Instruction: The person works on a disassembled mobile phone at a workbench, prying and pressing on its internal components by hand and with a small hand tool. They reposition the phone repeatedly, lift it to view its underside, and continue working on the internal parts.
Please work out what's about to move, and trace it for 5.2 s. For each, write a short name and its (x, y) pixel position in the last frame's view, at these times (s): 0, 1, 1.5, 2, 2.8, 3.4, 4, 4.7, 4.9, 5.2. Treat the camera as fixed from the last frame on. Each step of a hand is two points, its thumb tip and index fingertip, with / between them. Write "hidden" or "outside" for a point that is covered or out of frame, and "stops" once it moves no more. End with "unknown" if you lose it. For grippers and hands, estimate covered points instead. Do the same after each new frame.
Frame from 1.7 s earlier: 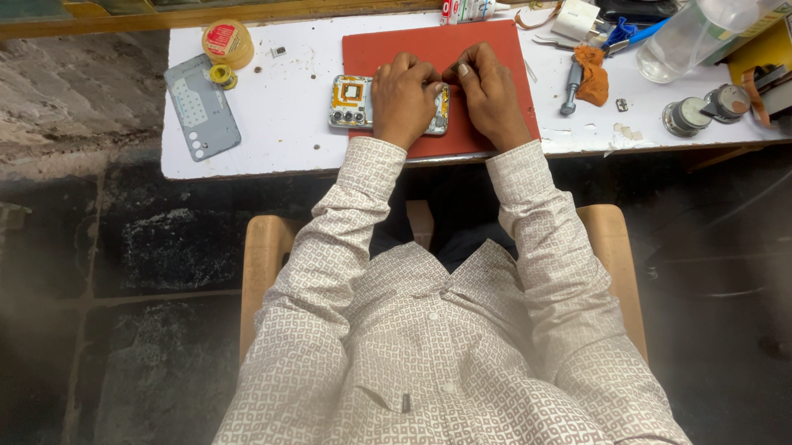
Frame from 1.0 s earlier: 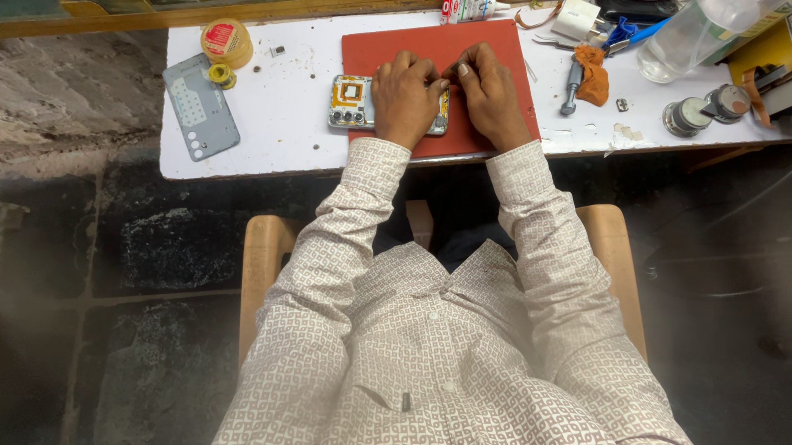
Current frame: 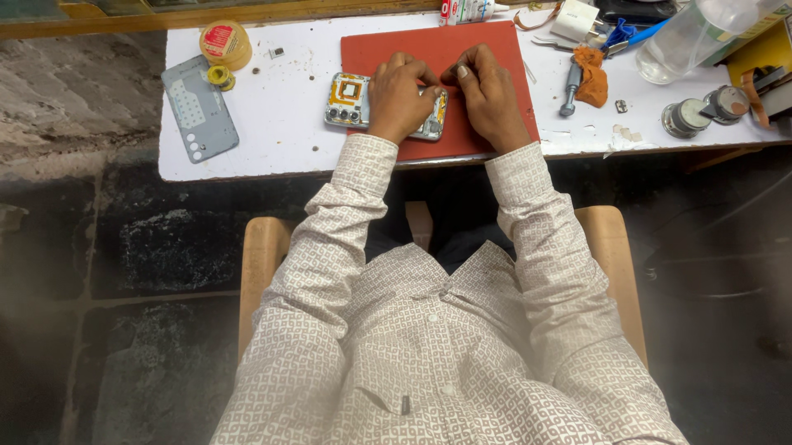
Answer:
left hand: (440, 91)/(431, 87) (427, 106)/(430, 102) (430, 107)/(435, 103) (435, 105)/(440, 97) (427, 110)/(434, 103) (435, 91)/(443, 77) (452, 85)/(457, 66) (441, 95)/(446, 81) (428, 115)/(439, 81) (436, 141)/(427, 68)

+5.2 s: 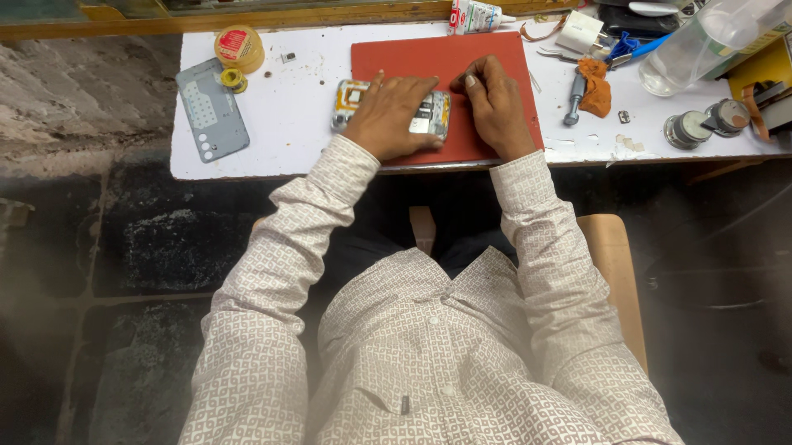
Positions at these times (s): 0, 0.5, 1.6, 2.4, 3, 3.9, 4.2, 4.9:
small thin metal pry tool: (460, 78) (445, 86) (450, 84) (450, 86) (451, 90) (453, 91) (452, 92) (453, 104)
left hand: (440, 147)/(433, 75) (451, 138)/(444, 114) (453, 136)/(450, 113) (455, 135)/(452, 111) (455, 136)/(452, 112) (457, 135)/(453, 111) (455, 137)/(453, 111) (452, 135)/(447, 122)
right hand: (471, 75)/(467, 76) (452, 84)/(453, 79) (460, 84)/(455, 79) (459, 86)/(455, 83) (458, 91)/(456, 86) (462, 90)/(458, 86) (458, 92)/(458, 90) (459, 107)/(459, 102)

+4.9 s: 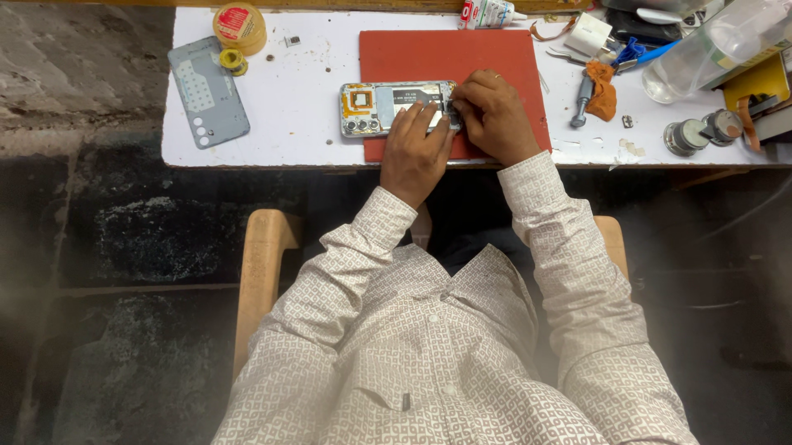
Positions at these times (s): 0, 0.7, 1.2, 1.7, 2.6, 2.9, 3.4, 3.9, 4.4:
small thin metal pry tool: (452, 100) (450, 98) (465, 80) (460, 82) (454, 75) (452, 79) (451, 78) (452, 74) (467, 65)
left hand: (450, 132)/(445, 118) (449, 132)/(444, 117) (451, 130)/(439, 106) (445, 131)/(442, 86) (448, 136)/(440, 107) (449, 112)/(423, 71) (444, 82)/(425, 77) (440, 82)/(423, 81) (496, 176)/(463, 112)
right hand: (458, 103)/(458, 99) (456, 102)/(456, 97) (472, 79)/(470, 77) (468, 81)/(466, 79) (464, 74)/(463, 74) (462, 75)/(459, 77) (464, 76)/(460, 79) (464, 73)/(461, 74) (473, 69)/(465, 70)

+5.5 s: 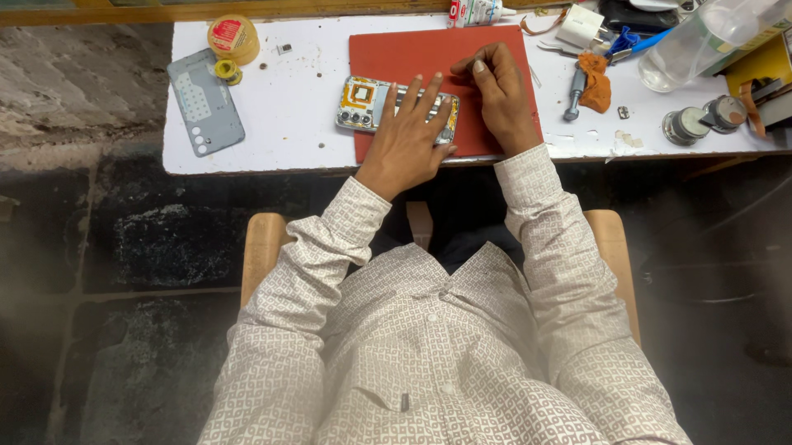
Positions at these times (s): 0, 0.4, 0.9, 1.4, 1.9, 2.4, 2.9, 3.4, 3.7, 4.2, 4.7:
left hand: (455, 151)/(449, 99) (453, 151)/(439, 127) (454, 149)/(447, 110) (453, 150)/(445, 113) (452, 150)/(451, 101) (454, 150)/(449, 98) (455, 149)/(448, 93) (454, 149)/(448, 95) (456, 150)/(450, 92) (455, 151)/(445, 102) (454, 152)/(447, 99)

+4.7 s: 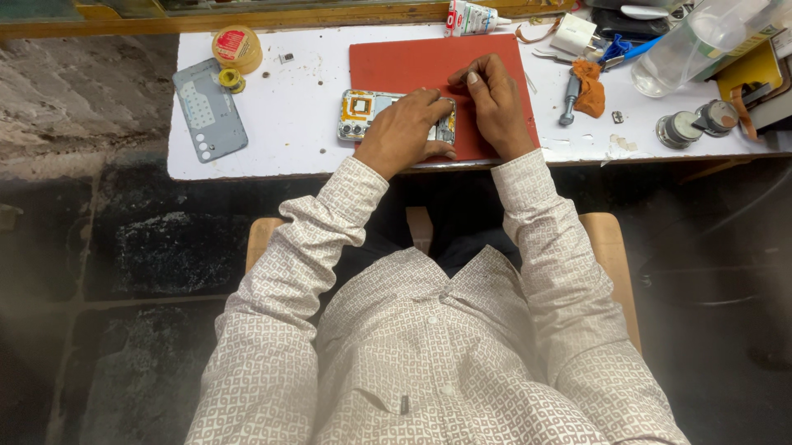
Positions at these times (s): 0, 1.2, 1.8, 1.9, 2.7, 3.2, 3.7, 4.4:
left hand: (453, 157)/(445, 106) (445, 107)/(432, 96) (442, 101)/(432, 98) (441, 98)/(432, 96) (440, 94)/(433, 93) (446, 103)/(429, 99) (447, 115)/(430, 101) (440, 159)/(429, 93)

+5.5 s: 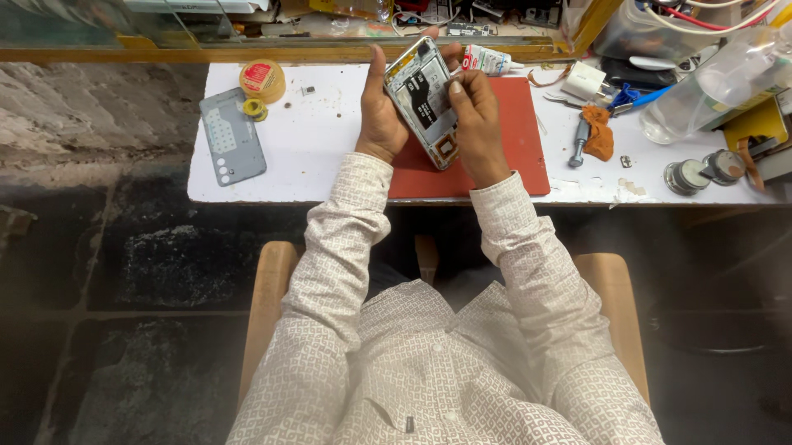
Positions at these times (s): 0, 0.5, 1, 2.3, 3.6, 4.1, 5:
small thin metal pry tool: (453, 77) (417, 49) (422, 47) (395, 93) (462, 67) (463, 68) (461, 83)
left hand: (370, 54)/(429, 35) (359, 62)/(409, 41) (376, 66)/(413, 49) (376, 67)/(424, 36) (384, 61)/(419, 42) (389, 69)/(408, 53) (402, 65)/(405, 70)
right hand: (453, 83)/(450, 86) (424, 55)/(422, 43) (426, 53)/(424, 40) (400, 94)/(398, 84) (467, 65)/(469, 68) (470, 72)/(472, 68) (459, 79)/(465, 77)

